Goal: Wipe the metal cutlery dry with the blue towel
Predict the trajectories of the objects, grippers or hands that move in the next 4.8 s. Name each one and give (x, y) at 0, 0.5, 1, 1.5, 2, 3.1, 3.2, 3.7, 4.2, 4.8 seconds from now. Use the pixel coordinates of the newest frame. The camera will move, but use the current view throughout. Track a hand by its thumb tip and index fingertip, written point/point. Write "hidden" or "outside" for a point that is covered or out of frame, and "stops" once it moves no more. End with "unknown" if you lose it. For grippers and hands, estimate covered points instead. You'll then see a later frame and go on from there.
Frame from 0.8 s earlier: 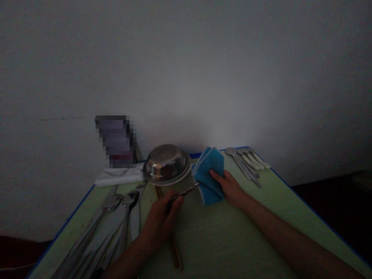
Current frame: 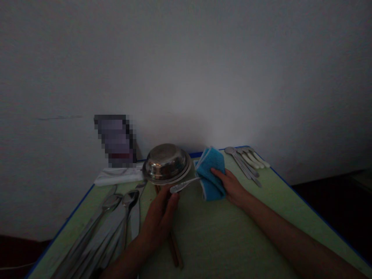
metal utensil with patterned handle: (192, 181) (192, 184) (191, 183) (191, 184) (197, 192) (196, 187) (196, 188) (193, 188) stops
left hand: (176, 194)/(179, 192) (174, 194)/(177, 193) (174, 192)/(178, 192) (174, 192)/(177, 192) (173, 199)/(180, 197) (177, 200)/(181, 196) (177, 201)/(181, 196) (177, 201)/(180, 195) (176, 201)/(179, 195) (175, 198)/(180, 191)
right hand: (211, 169)/(208, 168) (212, 179)/(212, 174) (215, 168)/(209, 168) (210, 171)/(207, 170) (213, 168)/(208, 169) (214, 177)/(212, 172) (214, 176)/(212, 172) (212, 170)/(206, 170) stops

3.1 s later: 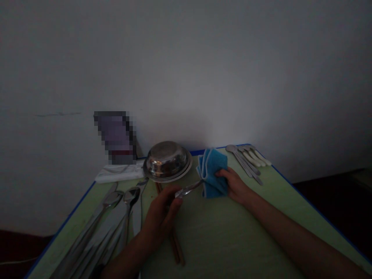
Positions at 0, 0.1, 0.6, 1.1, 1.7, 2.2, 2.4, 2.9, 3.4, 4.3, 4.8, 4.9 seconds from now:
metal utensil with patterned handle: (197, 184) (197, 185) (194, 185) (195, 185) (192, 185) (187, 183) (188, 182) (188, 182) (198, 186) (194, 185) (188, 190) (188, 189)
left hand: (178, 198)/(182, 193) (179, 198)/(182, 193) (179, 199)/(181, 192) (177, 199)/(181, 193) (177, 195)/(181, 189) (174, 189)/(175, 184) (173, 189)/(175, 183) (175, 189)/(177, 184) (187, 196)/(190, 194) (184, 197)/(185, 186) (182, 196)/(184, 197) (183, 198)/(185, 195)
right hand: (215, 175)/(214, 170) (215, 174)/(213, 170) (213, 167)/(208, 168) (213, 165)/(207, 167) (212, 166)/(208, 170) (212, 173)/(211, 173) (212, 174)/(210, 173) (210, 175)/(206, 172) (214, 165)/(208, 170) (213, 165)/(206, 166) (208, 174)/(204, 168) (210, 169)/(205, 166)

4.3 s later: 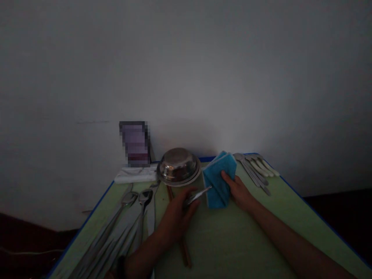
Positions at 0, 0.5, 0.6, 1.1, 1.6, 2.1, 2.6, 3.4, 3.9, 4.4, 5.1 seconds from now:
blue towel: (219, 179) (217, 180) (218, 177) (219, 180) (219, 177) (224, 174) (221, 177) (226, 175) (224, 177) stops
metal utensil with patterned handle: (205, 191) (199, 194) (199, 194) (203, 194) (207, 188) (212, 184) (212, 200) (213, 194) stops
left hand: (195, 201)/(196, 191) (194, 200)/(195, 201) (194, 201)/(196, 199) (196, 202)/(199, 198) (190, 211)/(206, 192) (197, 209)/(205, 190) (207, 222)/(215, 215) (198, 213)/(205, 210) (201, 207)/(202, 199) (202, 208)/(199, 215) (202, 211)/(198, 221)
right hand: (222, 172)/(215, 173) (217, 181)/(213, 175) (220, 176)/(214, 173) (218, 182)/(216, 175) (225, 171)/(217, 172) (227, 168)/(221, 168) (221, 177)/(219, 169) (226, 171)/(222, 170) (225, 170)/(221, 171) (223, 174)/(220, 173) (226, 168)/(220, 171)

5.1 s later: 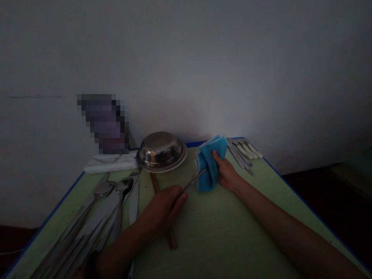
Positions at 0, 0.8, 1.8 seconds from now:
right hand: (212, 151)/(206, 154) (211, 153)/(204, 155) (207, 160)/(204, 159)

